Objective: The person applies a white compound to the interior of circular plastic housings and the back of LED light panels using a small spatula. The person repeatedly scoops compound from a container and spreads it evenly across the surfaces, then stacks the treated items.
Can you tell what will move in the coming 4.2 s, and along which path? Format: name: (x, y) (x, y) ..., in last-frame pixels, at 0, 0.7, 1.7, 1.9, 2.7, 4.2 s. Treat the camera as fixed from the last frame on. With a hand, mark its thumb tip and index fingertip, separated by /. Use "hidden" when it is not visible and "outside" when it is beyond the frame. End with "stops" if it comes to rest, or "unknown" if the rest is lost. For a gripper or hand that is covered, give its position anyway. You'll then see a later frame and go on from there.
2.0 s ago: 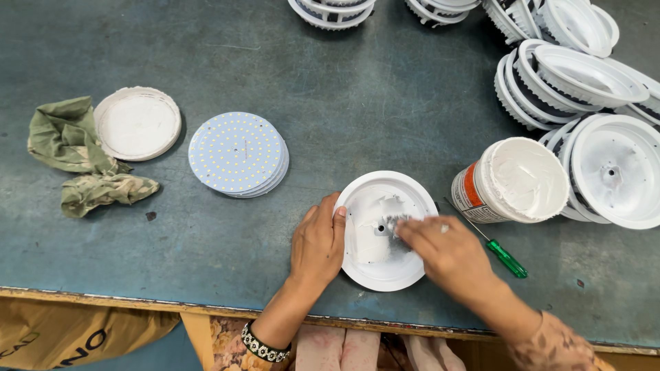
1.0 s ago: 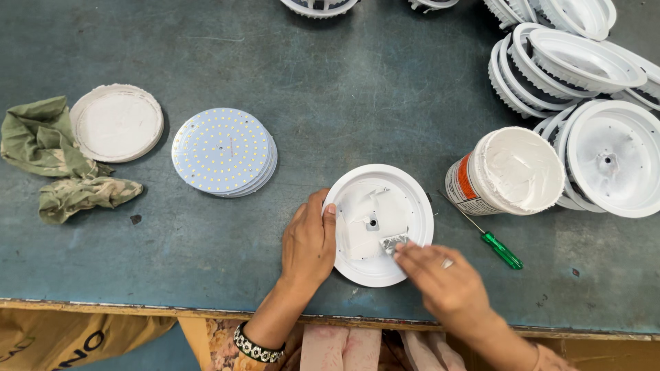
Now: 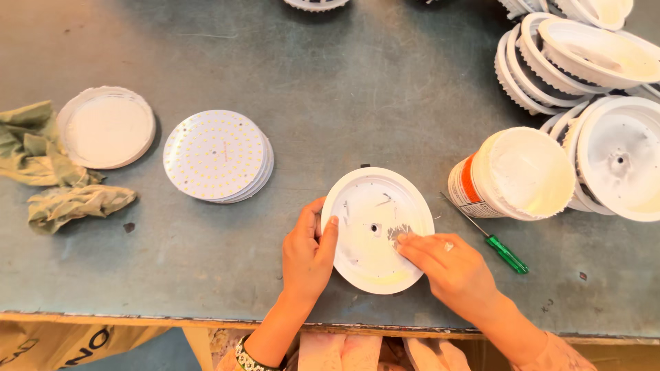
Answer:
small metal spatula: (400, 235) (391, 250) (400, 214) (383, 209) (391, 234) (515, 159)
white circular plastic housing: (377, 230) (376, 231) (372, 234) (371, 234) (372, 233) (343, 211)
left hand: (333, 219)/(328, 203) (333, 219)/(328, 202) (333, 222)/(329, 203) (332, 222)/(328, 203) (331, 222)/(325, 203) (264, 181)/(216, 115)
right hand: (423, 258)/(401, 243) (422, 267)/(396, 249) (414, 228)/(411, 213) (399, 230)/(387, 214) (417, 249)/(396, 235) (517, 167)/(508, 157)

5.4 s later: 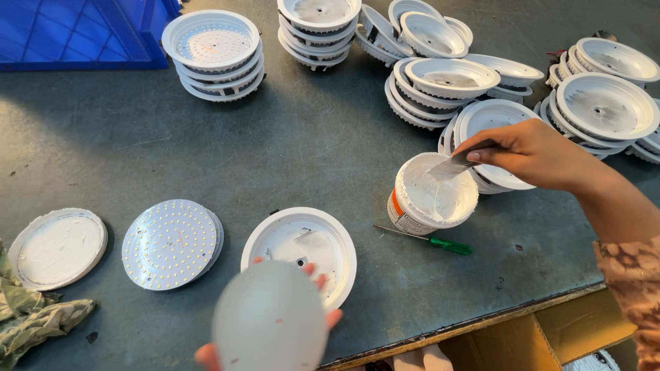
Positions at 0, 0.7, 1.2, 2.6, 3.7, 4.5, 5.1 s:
small metal spatula: (459, 162) (385, 302) (293, 343) (300, 326) (304, 318) (288, 283) (281, 285)
round LED panel: (270, 317) (351, 292) (269, 324) (267, 337) (267, 325) (293, 334) (292, 328)
left hand: (190, 348)/(245, 251) (288, 293)/(328, 239) outside/(211, 274) outside/(221, 277) outside/(214, 272) outside/(257, 265) outside/(258, 260)
right hand: (470, 159)/(461, 151) (427, 313)/(406, 296) (326, 369)/(313, 348) (329, 331)/(316, 321) (337, 316)/(322, 314) (320, 284)/(302, 276) (313, 293)/(294, 285)

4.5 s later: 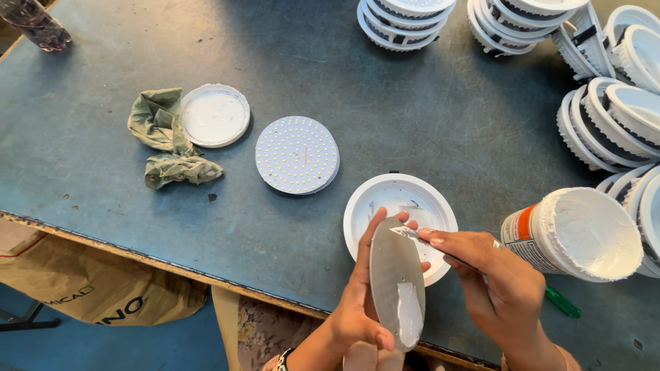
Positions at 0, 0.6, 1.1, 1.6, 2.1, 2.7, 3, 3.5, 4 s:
small metal spatula: (417, 237) (405, 236) (413, 239) (399, 237) (402, 266) (397, 249) (402, 233) (387, 255) (401, 245)
round LED panel: (397, 283) (399, 278) (395, 278) (401, 286) (380, 277) (383, 284) (389, 288) (385, 279) (374, 285)
left hand: (388, 347)/(379, 209) (390, 327)/(382, 205) (387, 332)/(378, 205) (395, 342)/(384, 210) (364, 323)/(364, 206) (372, 346)/(374, 209) (374, 353)/(377, 210) (377, 342)/(369, 207) (345, 329)/(372, 209)
right hand: (447, 253)/(438, 237) (431, 258)/(423, 241) (447, 258)/(440, 243) (423, 266)/(412, 246) (433, 284)/(424, 266) (430, 268)/(419, 252) (436, 252)/(427, 236) (417, 280)/(409, 267) (435, 263)/(428, 249)

